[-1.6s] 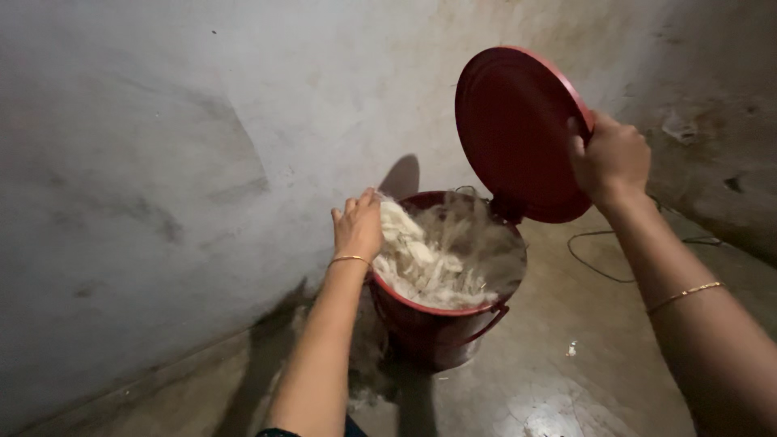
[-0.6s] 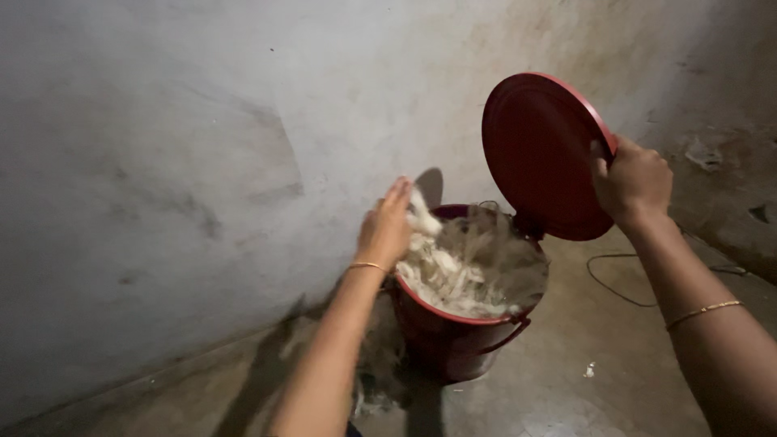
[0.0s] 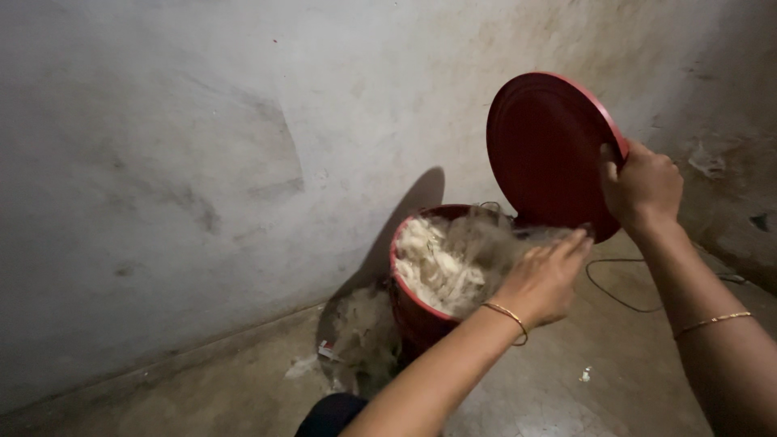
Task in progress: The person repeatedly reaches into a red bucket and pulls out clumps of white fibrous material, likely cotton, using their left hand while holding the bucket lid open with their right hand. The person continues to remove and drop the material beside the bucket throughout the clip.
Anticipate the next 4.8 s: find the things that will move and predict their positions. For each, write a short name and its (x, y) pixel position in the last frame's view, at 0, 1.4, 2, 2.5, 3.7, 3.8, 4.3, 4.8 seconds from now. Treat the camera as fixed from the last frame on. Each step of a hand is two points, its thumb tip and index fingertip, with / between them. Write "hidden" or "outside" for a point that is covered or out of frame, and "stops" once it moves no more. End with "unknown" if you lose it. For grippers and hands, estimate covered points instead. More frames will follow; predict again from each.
white cotton clump: (419, 239) (372, 247) (335, 318) hidden hidden hidden hidden hidden
left hand: (553, 275)/(591, 231) (338, 243)/(337, 236) (342, 261)/(332, 255) (382, 263)/(368, 256) (436, 245)/(439, 231) (438, 247)/(438, 234) (437, 252)/(440, 248) (436, 243)/(435, 237)

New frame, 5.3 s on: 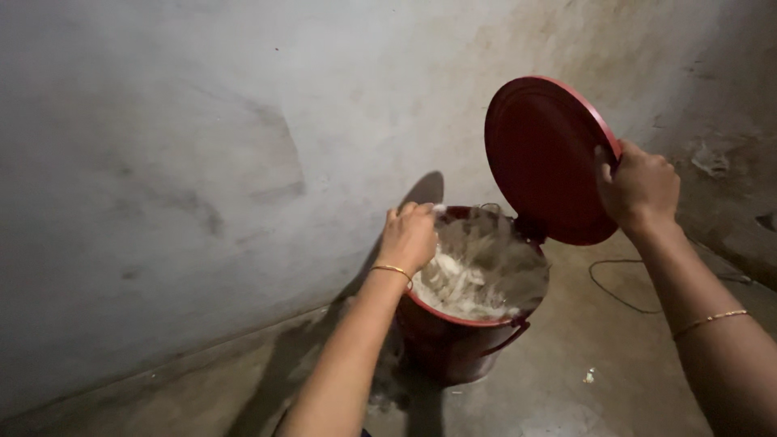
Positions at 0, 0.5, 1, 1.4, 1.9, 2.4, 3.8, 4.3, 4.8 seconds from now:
red bucket lid: (552, 160) (551, 162) (550, 161) (547, 161) (550, 163) (561, 161) (572, 159) stops
tiny cotton wisp: (438, 211) (373, 224) hidden hidden hidden hidden hidden hidden hidden
left hand: (429, 234)/(430, 223) (379, 245)/(371, 236) (362, 264)/(354, 255) (388, 264)/(377, 253) (407, 277)/(396, 258) (406, 271)/(401, 244) (402, 240)/(413, 232) (429, 240)/(432, 227) (428, 243)/(434, 240)
right hand: (599, 149)/(611, 156) (600, 151)/(608, 155) (600, 149)/(609, 154) (599, 148)/(606, 153) (603, 149)/(605, 146) (626, 149)/(629, 160) (640, 145)/(638, 163) (638, 141)/(635, 167) (638, 144)/(632, 167)

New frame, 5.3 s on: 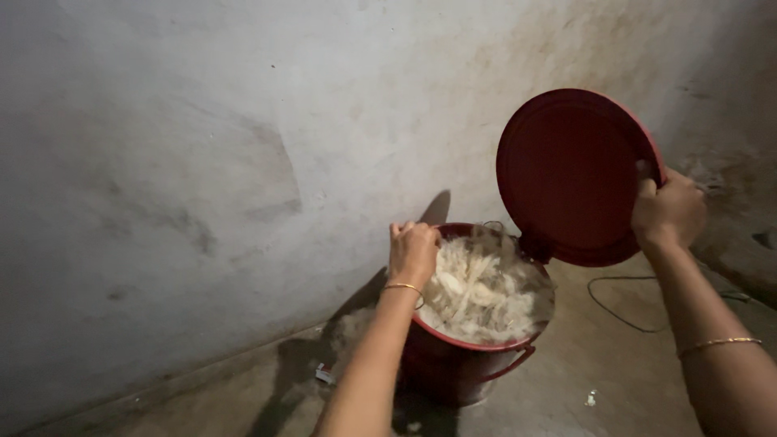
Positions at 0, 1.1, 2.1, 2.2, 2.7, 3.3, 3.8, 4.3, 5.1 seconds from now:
small dark fiber scrap: hidden hidden (431, 237) (434, 234) (389, 236) hidden hidden hidden hidden
small white cotton tuft: hidden hidden hidden hidden hidden hidden hidden (446, 265) (392, 270)
left hand: (433, 241)/(438, 242) (386, 257)/(390, 254) (433, 243)/(429, 236) (438, 240)/(434, 232) (383, 236)/(383, 233) (361, 260)/(365, 263) (450, 275)/(450, 269) (436, 257)/(445, 252) (369, 259)/(379, 253)
right hand: (644, 162)/(643, 183) (635, 167)/(634, 182) (633, 168)/(632, 188) (633, 165)/(633, 181) (630, 165)/(630, 178) (630, 168)/(629, 182) (633, 164)/(633, 185) (634, 168)/(632, 180) (625, 165)/(628, 176)

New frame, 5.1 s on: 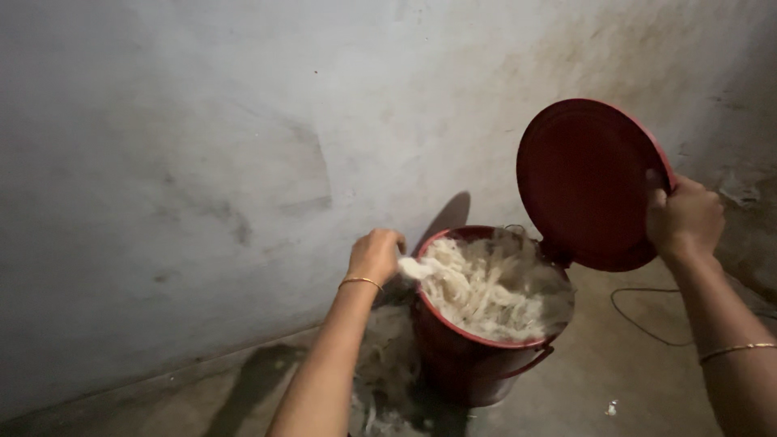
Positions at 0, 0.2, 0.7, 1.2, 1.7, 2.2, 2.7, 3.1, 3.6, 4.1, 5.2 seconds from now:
small white cotton tuft: (413, 267) (398, 276) (399, 290) hidden hidden hidden hidden hidden hidden hidden hidden
left hand: (391, 255)/(401, 250) (377, 254)/(387, 254) (389, 260)/(391, 262) (418, 283)/(420, 277) (384, 266)/(385, 265) (364, 275)/(366, 271) (479, 288)/(478, 279) (491, 297)/(490, 301) (480, 262)/(483, 253) (365, 265)/(369, 265) (480, 285)/(482, 279)

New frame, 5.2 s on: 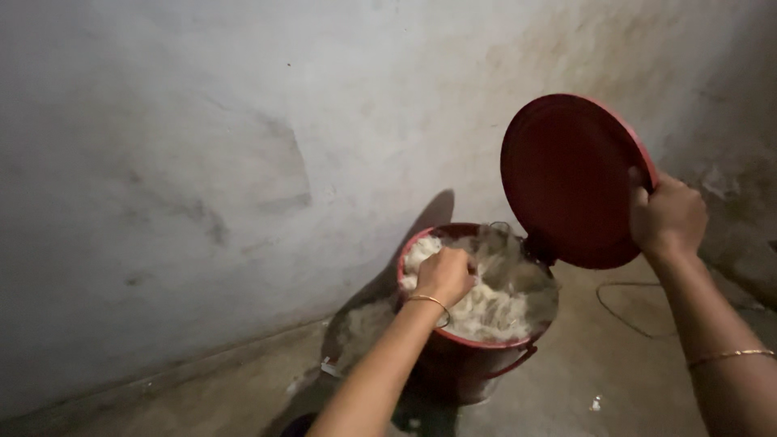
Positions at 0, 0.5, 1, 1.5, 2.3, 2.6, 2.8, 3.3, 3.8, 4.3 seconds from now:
long white cotton strand: hidden (460, 237) (364, 217) (355, 296) hidden hidden hidden hidden hidden hidden
left hand: (467, 279)/(470, 273) (447, 221)/(448, 220) (341, 218)/(348, 222) (321, 281)/(316, 274) (389, 322)/(399, 302) (398, 322)/(394, 311) (362, 291)/(360, 288) (311, 297)/(303, 294) (349, 288)/(332, 291) (467, 259)/(468, 247)

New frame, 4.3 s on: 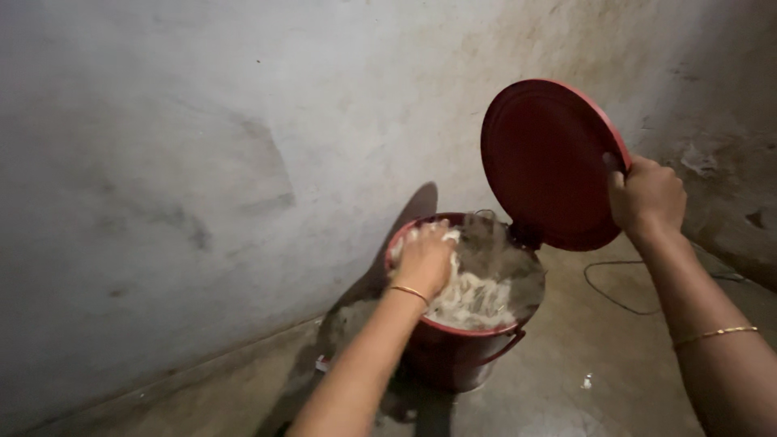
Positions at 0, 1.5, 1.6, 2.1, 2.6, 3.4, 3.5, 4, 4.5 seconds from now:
cream cotton clump: hidden hidden hidden hidden hidden (471, 266) (466, 258) (407, 260) (355, 289)
left hand: (447, 254)/(447, 242) (351, 274)/(352, 266) (346, 282)/(345, 275) (395, 271)/(400, 266) (461, 304)/(468, 296) (457, 274)/(458, 268) (453, 264)/(457, 259) (397, 257)/(391, 250) (333, 277)/(329, 268)

